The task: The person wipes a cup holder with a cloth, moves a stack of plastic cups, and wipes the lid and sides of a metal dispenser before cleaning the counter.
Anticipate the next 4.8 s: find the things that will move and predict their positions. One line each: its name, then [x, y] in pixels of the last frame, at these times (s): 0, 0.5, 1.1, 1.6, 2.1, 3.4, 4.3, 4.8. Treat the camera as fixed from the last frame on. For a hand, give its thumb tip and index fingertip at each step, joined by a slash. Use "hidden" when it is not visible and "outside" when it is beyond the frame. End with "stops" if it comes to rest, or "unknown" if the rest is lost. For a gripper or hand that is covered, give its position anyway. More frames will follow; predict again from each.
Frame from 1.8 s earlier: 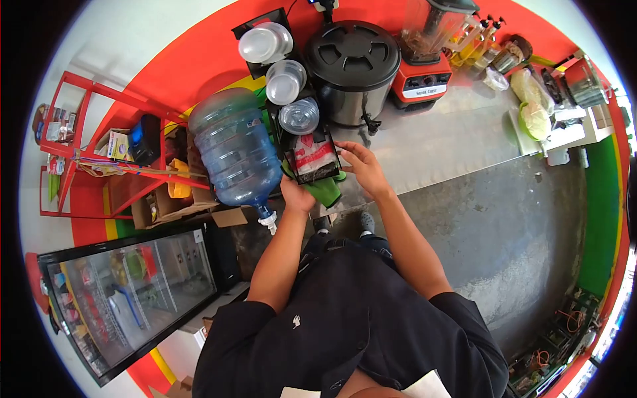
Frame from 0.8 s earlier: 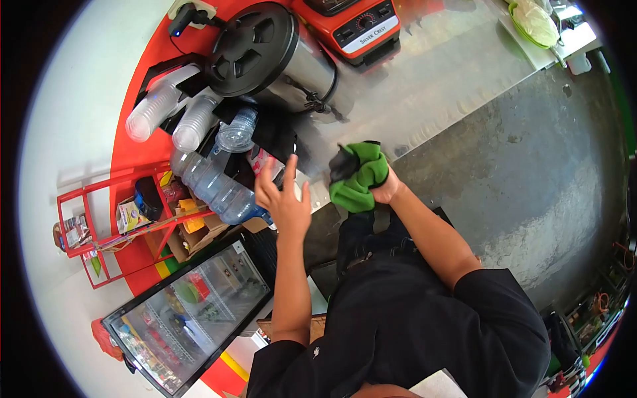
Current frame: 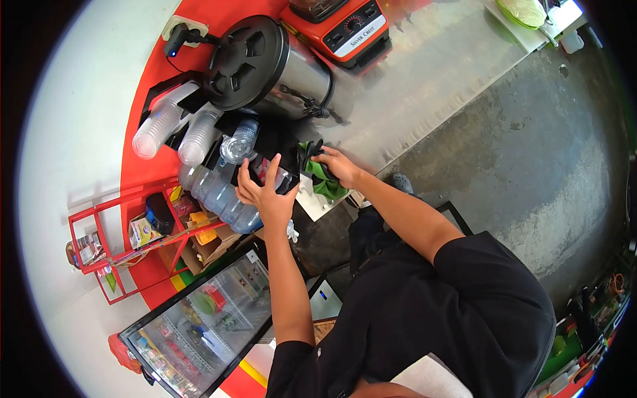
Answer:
green and grey cloth: [320, 172] [321, 174] [298, 173] [302, 202] [300, 218] [291, 175] [259, 163] [256, 139]
left hand: [297, 183]/[280, 156] [292, 190]/[272, 160] [293, 184]/[271, 160] [292, 187]/[269, 160] [285, 182]/[267, 161] [286, 177]/[272, 163] [286, 176]/[230, 189] [290, 184]/[236, 193]
right hand: [312, 156]/[307, 153] [306, 161]/[300, 151] [302, 137]/[272, 147] [305, 138]/[283, 168] [300, 149]/[269, 177] [291, 172]/[290, 158] [266, 149]/[248, 150] [265, 136]/[259, 123]

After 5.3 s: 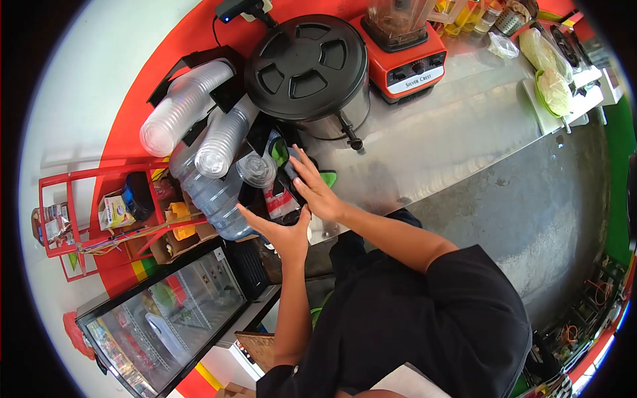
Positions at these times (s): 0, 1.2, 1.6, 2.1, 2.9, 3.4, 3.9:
green and grey cloth: [295, 167] [277, 138] [298, 143] [287, 152] [288, 140] [304, 141] [310, 174]
black cup holder with stacked plastic cups: [234, 144] [236, 160] [239, 159] [236, 163] [240, 159] [245, 155] [247, 147]
left hand: [307, 206]/[240, 203] [303, 225]/[239, 217] [303, 224]/[237, 222] [302, 227]/[239, 226] [309, 224]/[243, 226] [318, 218]/[249, 224] [316, 220]/[247, 214]
right hand: [293, 182]/[288, 155] [276, 139]/[276, 121] [296, 140]/[300, 135] [287, 149]/[280, 126] [282, 142]/[286, 115] [290, 128]/[287, 117] [295, 161]/[293, 143]

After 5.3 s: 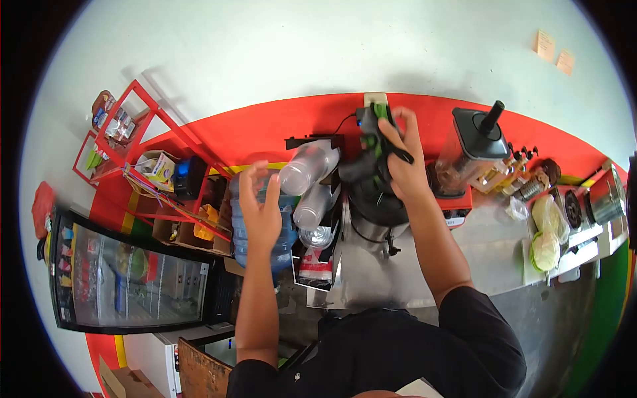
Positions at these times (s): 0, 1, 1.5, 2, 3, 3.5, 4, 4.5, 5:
green and grey cloth: [373, 154] [283, 130] [307, 140] [302, 122] [321, 128] [331, 140] [350, 165] [384, 181] [392, 200]
metal drink dispenser with black lid: [378, 204] [378, 204] [378, 204] [378, 204] [378, 204] [378, 204] [378, 204] [384, 203] [389, 217]
left hand: [276, 178]/[264, 163] [284, 145]/[285, 143] [287, 145]/[287, 140] [290, 145]/[288, 138] [286, 148]/[285, 146] [286, 147]/[284, 147] [275, 206]/[274, 201] [385, 263]/[386, 252] [393, 273]/[395, 269]
right hand: [378, 127]/[381, 118] [296, 143]/[288, 144] [290, 132]/[300, 137] [305, 134]/[306, 135] [328, 130]/[313, 126] [333, 134]/[327, 132] [350, 167]/[344, 147] [391, 203]/[396, 173] [398, 222]/[409, 197]

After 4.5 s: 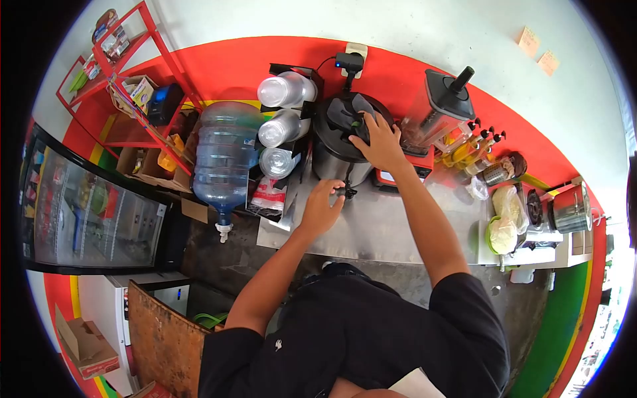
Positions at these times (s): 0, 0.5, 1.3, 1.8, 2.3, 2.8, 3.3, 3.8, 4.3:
green and grey cloth: [350, 117] [355, 135] [427, 186] [363, 157] [388, 140] [364, 165] [365, 174] [366, 165] [372, 178]
metal drink dispenser with black lid: [347, 141] [350, 157] [364, 192] [363, 190] [362, 191] [365, 190] [368, 190] stops
left hand: [341, 197]/[343, 185] [347, 216]/[350, 211] [336, 170]/[332, 157] [338, 164]/[332, 149] [334, 165]/[331, 156] [319, 162]/[319, 161] [317, 160]/[328, 161] [321, 164]/[327, 167] [331, 164]/[332, 163]
right hand: [354, 139]/[363, 113] [358, 157]/[372, 135] [434, 184]/[437, 179] [361, 172]/[361, 159] [390, 145]/[390, 133] [349, 187]/[348, 169] [362, 177]/[358, 171] [355, 189]/[352, 171] [389, 184]/[381, 182]

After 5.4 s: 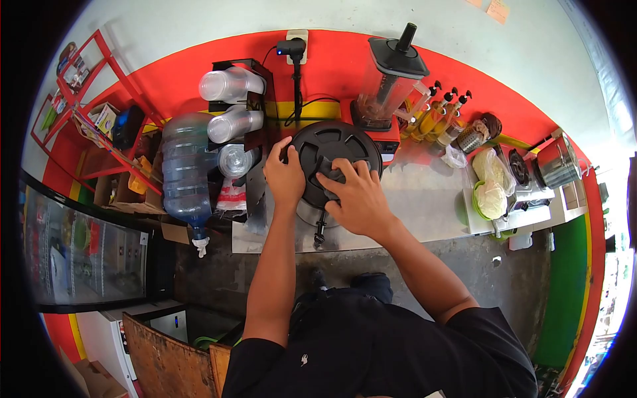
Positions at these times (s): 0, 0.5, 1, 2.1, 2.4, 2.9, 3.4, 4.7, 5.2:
green and grey cloth: [333, 172] [384, 178] [362, 179] [361, 154] [365, 159] [332, 150] [339, 144] [385, 170] [326, 146]
metal drink dispenser with black lid: [333, 172] [333, 174] [335, 174] [331, 178] [333, 180] [337, 181] [336, 180] [336, 179] [333, 186]
left hand: [292, 146]/[290, 139] [307, 146]/[292, 134] [330, 141]/[314, 127] [319, 142]/[309, 130] [308, 139]/[300, 130] [293, 132]/[297, 127] [302, 136]/[303, 136] [312, 137]/[304, 147] [274, 149]/[279, 153]
right hand: [337, 202]/[323, 179] [388, 187]/[377, 172] [359, 203]/[356, 181] [358, 162]/[363, 145] [358, 161]/[366, 155] [325, 161]/[327, 145] [325, 161]/[330, 147] [382, 178]/[386, 160] [315, 164]/[312, 140]

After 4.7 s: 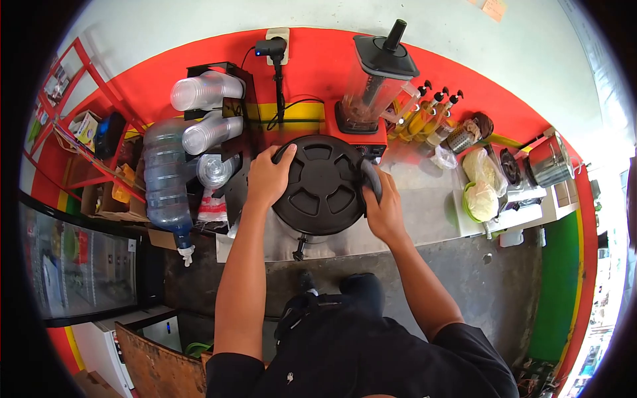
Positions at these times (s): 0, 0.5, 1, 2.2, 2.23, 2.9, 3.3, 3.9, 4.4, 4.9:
green and grey cloth: [370, 179] [307, 155] [289, 190] [348, 159] [343, 158] [389, 184] [368, 173] [336, 131] [288, 170] [274, 167]
left hand: [292, 145]/[285, 154] [251, 160]/[258, 162] [309, 238]/[260, 184] [285, 156]/[280, 143] [285, 155]/[280, 142] [285, 157]/[280, 142] [290, 154]/[276, 134] [264, 181]/[259, 171] [268, 183]/[255, 166] [269, 182]/[255, 165]
right hand: [367, 188]/[371, 168] [295, 174]/[292, 149] [276, 218]/[264, 199] [349, 172]/[351, 145] [344, 172]/[345, 145] [409, 166]/[392, 162] [365, 159]/[354, 169] [332, 119]/[318, 104] [285, 173]/[275, 141] [279, 162]/[258, 158]

